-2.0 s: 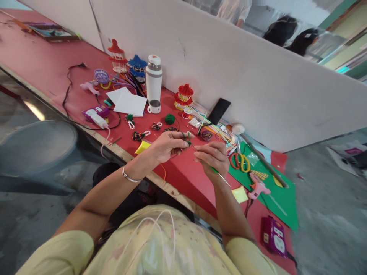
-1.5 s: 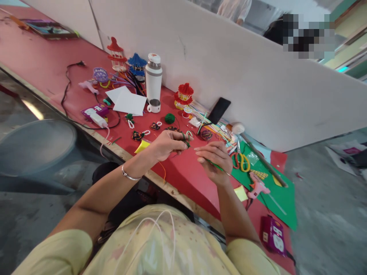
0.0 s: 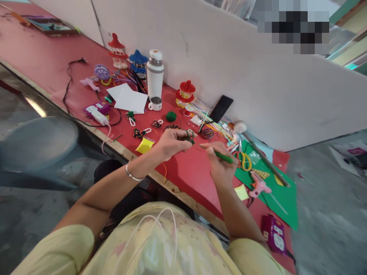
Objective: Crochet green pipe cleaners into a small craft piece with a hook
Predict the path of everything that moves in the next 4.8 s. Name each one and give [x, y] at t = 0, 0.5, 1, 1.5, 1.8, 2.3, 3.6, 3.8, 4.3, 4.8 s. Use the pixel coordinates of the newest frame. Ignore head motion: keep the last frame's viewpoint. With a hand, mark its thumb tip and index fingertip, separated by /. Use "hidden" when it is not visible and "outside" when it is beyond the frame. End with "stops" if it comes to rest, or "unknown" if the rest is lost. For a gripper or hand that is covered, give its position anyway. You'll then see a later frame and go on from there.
green-handled crochet hook: [222, 157] [225, 163] [216, 160] [209, 150] [201, 151] [199, 151] [218, 147] [219, 147] [216, 151] [213, 155]
left hand: [192, 146]/[195, 140] [189, 141]/[191, 135] [190, 142]/[191, 136] [191, 141]/[190, 135] [189, 141]/[189, 134] [190, 141]/[189, 136] [191, 139]/[188, 136] stops
right hand: [205, 148]/[202, 146] [206, 153]/[206, 150] [198, 152]/[197, 149] [202, 143]/[195, 144] [192, 143]/[188, 139] [191, 145]/[187, 142] [225, 141]/[204, 142] [227, 140]/[205, 142] [220, 147]/[201, 144] [214, 150]/[199, 146]

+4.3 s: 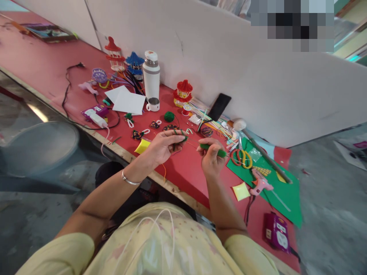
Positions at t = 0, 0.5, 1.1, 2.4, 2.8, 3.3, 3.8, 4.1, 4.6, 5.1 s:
green-handled crochet hook: [213, 150] [210, 153] [210, 153] [204, 157] [201, 157] [199, 156] [194, 158] [201, 152] [203, 151] [204, 153]
left hand: [185, 137]/[183, 135] [186, 137]/[183, 135] [185, 137]/[183, 134] [185, 136]/[182, 131] [184, 136]/[180, 131] [184, 136]/[180, 131] [180, 132]/[177, 129] [182, 134]/[177, 130] [183, 133]/[179, 128] [183, 134]/[180, 126]
right hand: [216, 145]/[198, 143] [210, 148]/[195, 145] [210, 147]/[197, 145] [194, 150]/[191, 146] [191, 150]/[189, 145] [188, 149]/[185, 144] [183, 152]/[181, 146] [192, 145]/[188, 141] [194, 145]/[190, 141] [195, 146]/[191, 142]

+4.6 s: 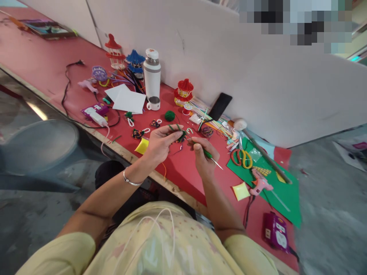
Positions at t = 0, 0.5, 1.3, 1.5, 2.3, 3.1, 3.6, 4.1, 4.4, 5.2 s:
left hand: [184, 132]/[180, 127] [184, 133]/[180, 126] [189, 139]/[185, 123] [188, 139]/[184, 120] [185, 135]/[181, 120] [185, 135]/[181, 120] [184, 134]/[181, 121] stops
right hand: [195, 145]/[190, 140] [196, 145]/[192, 142] [194, 146]/[191, 140] [194, 146]/[192, 140] [202, 143]/[195, 139] [205, 140]/[198, 139] stops

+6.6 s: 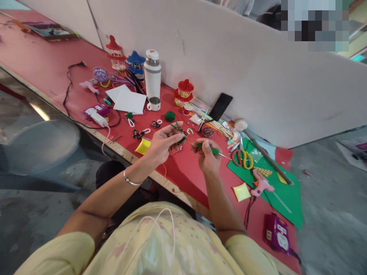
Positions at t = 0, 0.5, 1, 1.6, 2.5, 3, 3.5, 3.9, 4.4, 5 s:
green-handled crochet hook: [209, 149] [208, 150] [208, 150] [208, 151] [208, 151] [209, 151] [209, 151] [208, 151] [208, 153] [201, 158]
left hand: [185, 134]/[183, 123] [186, 135]/[183, 127] [186, 135]/[184, 127] [186, 136]/[184, 129] [186, 136]/[186, 130] [186, 136]/[186, 131] [186, 136]/[186, 132] [186, 136]/[185, 132] stops
right hand: [204, 141]/[197, 141] [202, 143]/[196, 143] [202, 143]/[196, 142] [202, 143]/[196, 143] [202, 143]/[196, 144] [203, 143]/[196, 144] [202, 143]/[195, 143] [202, 143]/[195, 144] [200, 145]/[193, 148] [191, 153]/[188, 148]

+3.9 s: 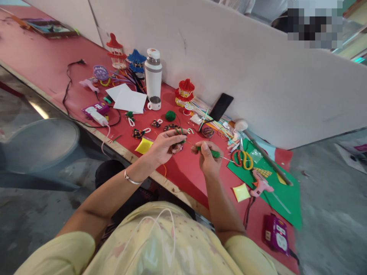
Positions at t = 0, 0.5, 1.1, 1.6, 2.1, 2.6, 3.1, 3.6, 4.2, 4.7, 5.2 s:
green-handled crochet hook: [209, 152] [209, 154] [202, 159] [204, 158] [201, 157] [206, 153] stops
left hand: [187, 137]/[186, 132] [188, 137]/[186, 134] [186, 135]/[183, 133] [184, 135]/[181, 131] [187, 138]/[184, 131] [188, 139]/[183, 123] [186, 138]/[180, 123] [186, 137]/[181, 124] [186, 137]/[182, 128] stops
right hand: [203, 144]/[196, 145] [201, 145]/[194, 148] [192, 154]/[189, 148] [195, 152]/[190, 149] [192, 152]/[190, 145] [201, 146]/[197, 142] [206, 144]/[200, 144] stops

